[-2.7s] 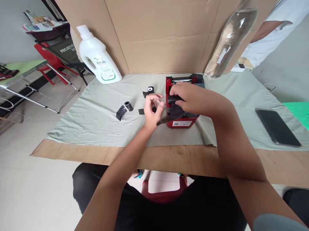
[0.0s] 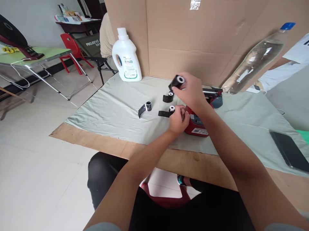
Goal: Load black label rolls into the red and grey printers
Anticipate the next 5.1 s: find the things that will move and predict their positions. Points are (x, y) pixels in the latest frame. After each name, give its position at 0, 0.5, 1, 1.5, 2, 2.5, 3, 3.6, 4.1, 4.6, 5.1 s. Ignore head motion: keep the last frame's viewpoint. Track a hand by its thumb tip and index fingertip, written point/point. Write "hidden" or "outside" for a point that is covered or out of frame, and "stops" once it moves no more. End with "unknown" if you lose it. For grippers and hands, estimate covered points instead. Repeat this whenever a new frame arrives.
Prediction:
black label roll: (178, 82) (154, 98) stops
black patterned label roll: (147, 107) (147, 107) (150, 106) (211, 106) (197, 111) (202, 115) (208, 116) (208, 114) (205, 114) stops
right hand: (175, 89)/(173, 79) (152, 104)/(153, 100) (151, 104)/(147, 106) (206, 104)/(207, 88) (201, 113)/(194, 109) (198, 111)/(197, 114) (224, 83)/(217, 86) (217, 105)/(212, 101) (214, 111)/(208, 105) (216, 113)/(207, 107) (213, 112)/(206, 105)

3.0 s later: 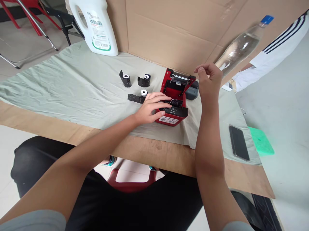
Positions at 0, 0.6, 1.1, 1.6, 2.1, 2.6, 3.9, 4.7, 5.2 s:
left hand: (166, 112)/(171, 108) (162, 104)/(171, 100) (161, 96)/(167, 87) (163, 96)/(163, 82) (162, 100)/(169, 101) (167, 97)/(166, 100) (160, 97)/(164, 87) (171, 98)/(169, 99) (167, 94)/(170, 92)
right hand: (197, 67)/(191, 71) (186, 92)/(184, 87) (183, 98)/(179, 91) (185, 101)/(178, 94) (182, 99)/(178, 92) (184, 95)/(178, 91) (179, 103)/(182, 96) (178, 104)/(179, 100) (177, 100)/(178, 99)

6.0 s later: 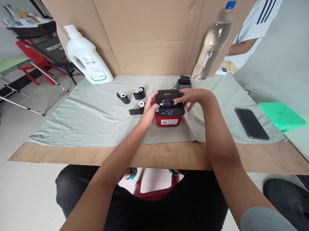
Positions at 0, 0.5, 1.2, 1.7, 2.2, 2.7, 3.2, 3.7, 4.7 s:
red label printer: (169, 110) (169, 110) (169, 109) (168, 110) (168, 109) (169, 109) (169, 110) (170, 109) (161, 79)
left hand: (160, 105)/(159, 92) (159, 106)/(157, 93) (159, 105)/(155, 93) (159, 103)/(155, 93) (159, 104)/(156, 94) (157, 104)/(157, 95) (157, 104)/(156, 95) (158, 108)/(159, 103) (152, 76)/(152, 70)
right hand: (172, 107)/(172, 101) (173, 107)/(173, 98) (178, 105)/(176, 95) (177, 106)/(175, 95) (178, 106)/(176, 94) (181, 102)/(175, 95) (179, 104)/(176, 95) (173, 114)/(177, 100) (168, 80)/(177, 68)

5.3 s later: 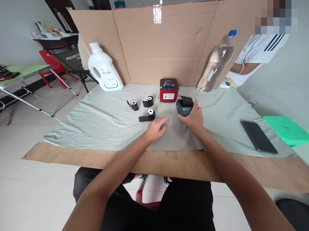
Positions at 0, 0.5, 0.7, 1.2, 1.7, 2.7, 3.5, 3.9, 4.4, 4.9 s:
grey portable printer: (184, 107) (175, 120) (176, 121) (176, 120) (175, 121) (170, 127) (169, 126) (169, 124) (168, 123) (166, 127)
left hand: (164, 125)/(170, 120) (165, 126)/(169, 120) (165, 127)/(169, 120) (163, 127)/(170, 122) (164, 124)/(171, 122) (166, 131)/(175, 112) (166, 132)/(177, 116) (166, 131)/(175, 115) (165, 130)/(174, 115) (163, 128)/(171, 112)
right hand: (178, 115)/(195, 100) (169, 129)/(185, 112) (169, 130)/(184, 113) (168, 130)/(186, 114) (169, 130)/(184, 115) (197, 114)/(190, 109) (176, 120)/(171, 112) (174, 107)/(176, 111) (179, 102)/(182, 103) (176, 120)/(178, 120)

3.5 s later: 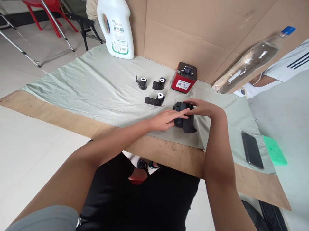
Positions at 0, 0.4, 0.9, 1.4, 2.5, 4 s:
black label roll: hidden (186, 112) (186, 112) (186, 109) (177, 100) (175, 99)
left hand: (171, 122)/(191, 108) (171, 120)/(190, 106) (171, 119)/(189, 106) (170, 117)/(185, 102) (175, 104)/(173, 96) (174, 111)/(170, 88)
right hand: (185, 113)/(181, 102) (188, 98)/(186, 103) (194, 94)/(196, 96) (183, 112)/(185, 113) (177, 99)/(175, 100) (179, 103)/(176, 95)

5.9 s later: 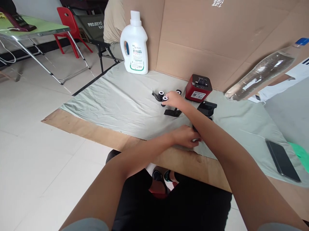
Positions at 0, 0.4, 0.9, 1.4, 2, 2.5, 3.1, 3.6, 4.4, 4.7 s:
grey portable printer: (205, 115) (204, 120) (205, 124) (206, 126) (205, 128) (203, 127) (202, 126) (222, 104) (226, 102) (226, 102)
black label roll: (175, 112) (179, 110) (211, 117) (205, 119) hidden hidden hidden hidden hidden hidden
left hand: (197, 142)/(199, 143) (197, 141)/(200, 142) (195, 137)/(196, 138) (197, 133)/(200, 132) (205, 136)/(215, 128) (194, 123)/(203, 118) (190, 123)/(197, 113) (192, 127)/(194, 120) (193, 129)/(195, 123) (192, 131)/(194, 124)
right hand: (162, 103)/(167, 101) (178, 112)/(180, 109) (213, 120)/(214, 116) (206, 119)/(209, 116) (211, 119)/(209, 115) (211, 122)/(209, 115) (205, 127)/(213, 118) (212, 111)/(240, 100) (223, 164)/(228, 151) (219, 166)/(231, 150)

